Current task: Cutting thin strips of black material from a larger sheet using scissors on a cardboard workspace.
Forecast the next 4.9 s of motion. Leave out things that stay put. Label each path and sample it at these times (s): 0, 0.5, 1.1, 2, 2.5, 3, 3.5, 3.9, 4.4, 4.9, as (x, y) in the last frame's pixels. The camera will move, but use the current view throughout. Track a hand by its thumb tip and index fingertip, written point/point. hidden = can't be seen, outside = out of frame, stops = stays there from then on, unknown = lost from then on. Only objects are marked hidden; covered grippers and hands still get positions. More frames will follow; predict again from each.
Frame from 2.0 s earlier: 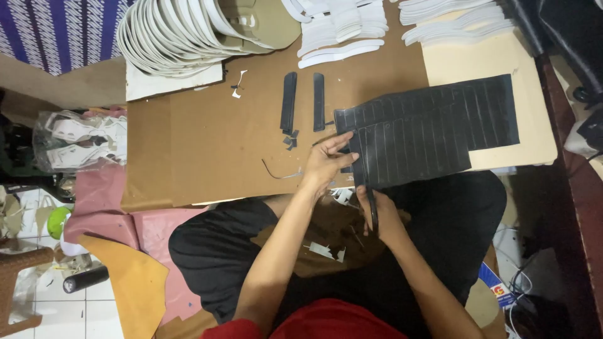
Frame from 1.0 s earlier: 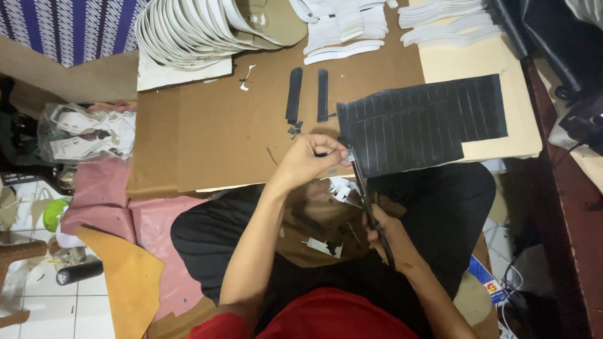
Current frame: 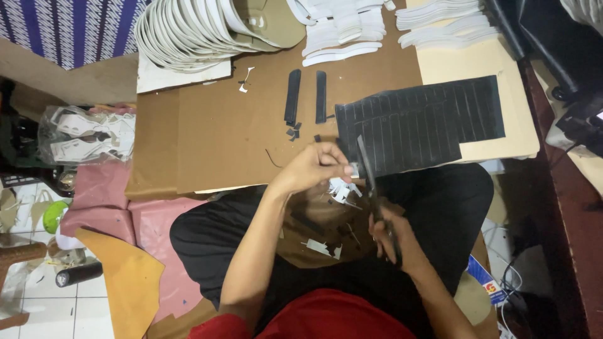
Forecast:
black-handled scissors: (374, 198) (406, 175) (381, 189) (368, 200) (368, 205) (371, 207) (371, 210) (370, 216) (378, 169) (376, 151)
thin black strip: (345, 168) (343, 180) (344, 182) (357, 175) (348, 170) (343, 171) (341, 176) (330, 175) (339, 177) (323, 127)
left hand: (349, 172)/(348, 165) (336, 179)/(333, 163) (343, 154)/(347, 155) (354, 168)/(361, 175) (353, 168)/(358, 173) (352, 169)/(354, 176) (353, 182)/(354, 184) (342, 186)/(340, 188) (339, 153)/(350, 147) (321, 120)/(315, 116)
right hand: (372, 219)/(370, 228) (373, 200)/(386, 191) (376, 214)/(360, 207) (376, 232)/(343, 198) (380, 240)/(362, 237) (380, 243)/(368, 245) (387, 242)/(363, 241) (389, 243)/(371, 247) (340, 191)/(354, 178) (347, 172)/(362, 172)

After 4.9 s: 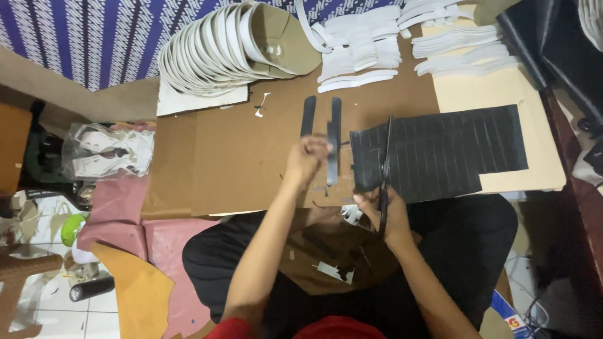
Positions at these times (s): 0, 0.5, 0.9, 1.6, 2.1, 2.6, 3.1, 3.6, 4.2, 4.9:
black-handled scissors: (385, 179) (393, 191) (404, 199) (409, 213) (406, 214) (404, 219) (382, 236) (381, 228) (380, 224) (380, 219)
smaller black marked sheet: (427, 169) (427, 169) (427, 169) (422, 169) (439, 180) (420, 154) (418, 156) (417, 157) (418, 157) (419, 164)
thin black strip: (333, 153) (332, 128) stops
left hand: (331, 148)/(325, 143) (331, 123)/(326, 121) (356, 145)/(344, 134) (380, 179)/(368, 148) (385, 191)/(378, 183) (373, 162)/(366, 157) (367, 183)/(370, 160) (373, 190)/(370, 167) stops
right hand: (356, 199)/(371, 199) (363, 205)/(376, 208) (389, 205)/(389, 218) (396, 221)/(394, 234) (397, 213)/(390, 229) (397, 225)/(391, 239) (379, 251)/(370, 265) (378, 234)/(373, 255) (379, 233)/(375, 257) (378, 227)/(373, 253)

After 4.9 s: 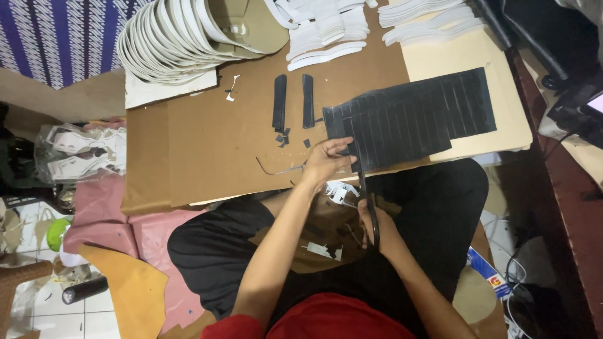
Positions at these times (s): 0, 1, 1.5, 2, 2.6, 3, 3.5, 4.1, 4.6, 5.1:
black-handled scissors: (366, 191) (366, 186) (366, 187) (367, 179) (364, 180) (365, 178) (367, 189) stops
thin black strip: hidden hidden hidden (356, 153) (353, 154) (353, 151) (343, 142) (343, 154) (343, 154) (335, 152)
left hand: (358, 161)/(351, 139) (354, 156)/(346, 135) (355, 154)/(347, 130) (354, 150)/(347, 127) (351, 149)/(343, 127) (352, 148)/(344, 125) (344, 143)/(343, 145) (351, 154)/(352, 154) (350, 154)/(351, 154) (342, 159)/(345, 158)
right hand: (364, 199)/(361, 226) (362, 188)/(359, 215) (359, 189)/(361, 218) (364, 178)/(359, 205) (358, 179)/(360, 208) (356, 174)/(358, 204) (374, 210)/(355, 206) (366, 207)/(346, 200) (370, 206)/(351, 210) (371, 209)/(358, 221)

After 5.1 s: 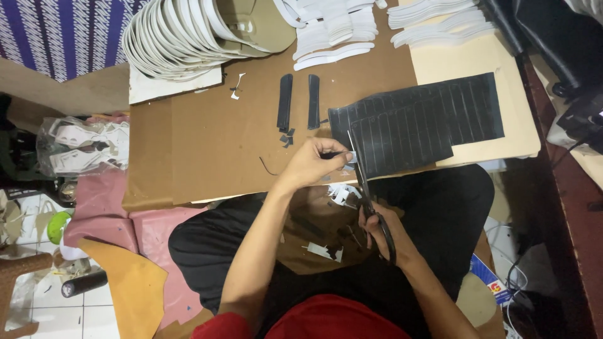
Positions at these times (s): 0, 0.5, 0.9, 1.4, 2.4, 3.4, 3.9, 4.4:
black-handled scissors: (367, 196) (366, 196) (358, 197) (360, 197) (378, 174) (358, 205) (358, 204) (379, 193)
thin black strip: (339, 155) (340, 146) (324, 147) (330, 143) (348, 183) (322, 163) (321, 161) (290, 139)
left hand: (346, 162)/(348, 161) (355, 161)/(349, 151) (347, 157)/(340, 150) (347, 157)/(335, 145) (350, 173)/(351, 160) (333, 160)/(334, 160) (331, 159)/(332, 158) (299, 138)/(294, 135)
right hand: (374, 214)/(361, 224) (381, 206)/(354, 223) (359, 214)/(345, 218) (364, 214)/(352, 219) (348, 199)/(360, 192) (358, 225)/(354, 226) (354, 223)/(365, 234) (379, 199)/(371, 224)

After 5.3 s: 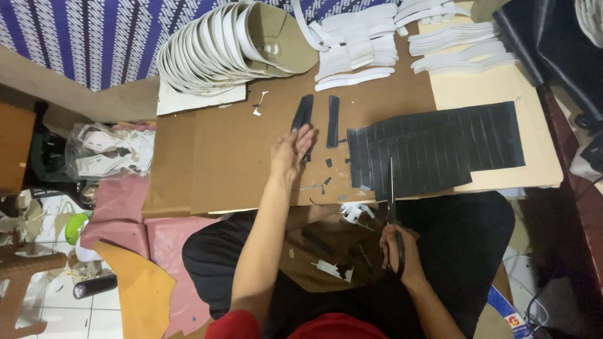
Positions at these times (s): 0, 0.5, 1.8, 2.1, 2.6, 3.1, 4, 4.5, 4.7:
black-handled scissors: (393, 215) (391, 217) (407, 216) (407, 217) (407, 216) (400, 218) (381, 223) stops
smaller black marked sheet: (421, 166) (421, 166) (417, 163) (414, 163) (416, 158) (404, 151) (407, 147) stops
left hand: (293, 131)/(300, 129) (299, 135)/(306, 140) (379, 165)/(368, 158) (386, 174)/(372, 140) (386, 165)/(378, 137) (359, 176)/(366, 151) (372, 181)/(370, 159) (375, 187)/(372, 164) (375, 186)/(373, 164)
right hand: (390, 227)/(383, 245) (389, 229)/(380, 247) (405, 225)/(393, 245) (405, 228)/(391, 246) (405, 228)/(388, 246) (399, 226)/(386, 245) (375, 227)/(374, 251) stops

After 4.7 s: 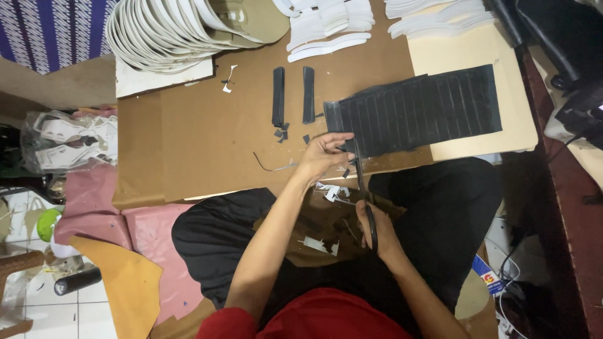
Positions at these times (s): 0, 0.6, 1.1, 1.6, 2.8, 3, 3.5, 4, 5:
black-handled scissors: (363, 194) (364, 192) (364, 189) (362, 185) (363, 173) (362, 173) (360, 171) (360, 173) (365, 187)
smaller black marked sheet: (389, 116) (391, 120) (396, 127) stops
thin black strip: hidden hidden hidden hidden (351, 144) (350, 145) (349, 144) (347, 144) (333, 138)
left hand: (356, 158)/(353, 135) (354, 154)/(348, 132) (356, 158)/(350, 135) (350, 151)/(343, 129) (349, 141)/(343, 118) (348, 141)/(341, 118) (349, 141)/(342, 117) (348, 139)/(341, 117) (337, 142)/(340, 141)
right hand: (362, 198)/(359, 224) (362, 197)/(358, 224) (362, 190)/(359, 221) (359, 187)/(356, 217) (357, 170)/(348, 194) (358, 168)/(353, 201) (353, 169)/(351, 198) (351, 169)/(357, 199) (366, 205)/(366, 214)

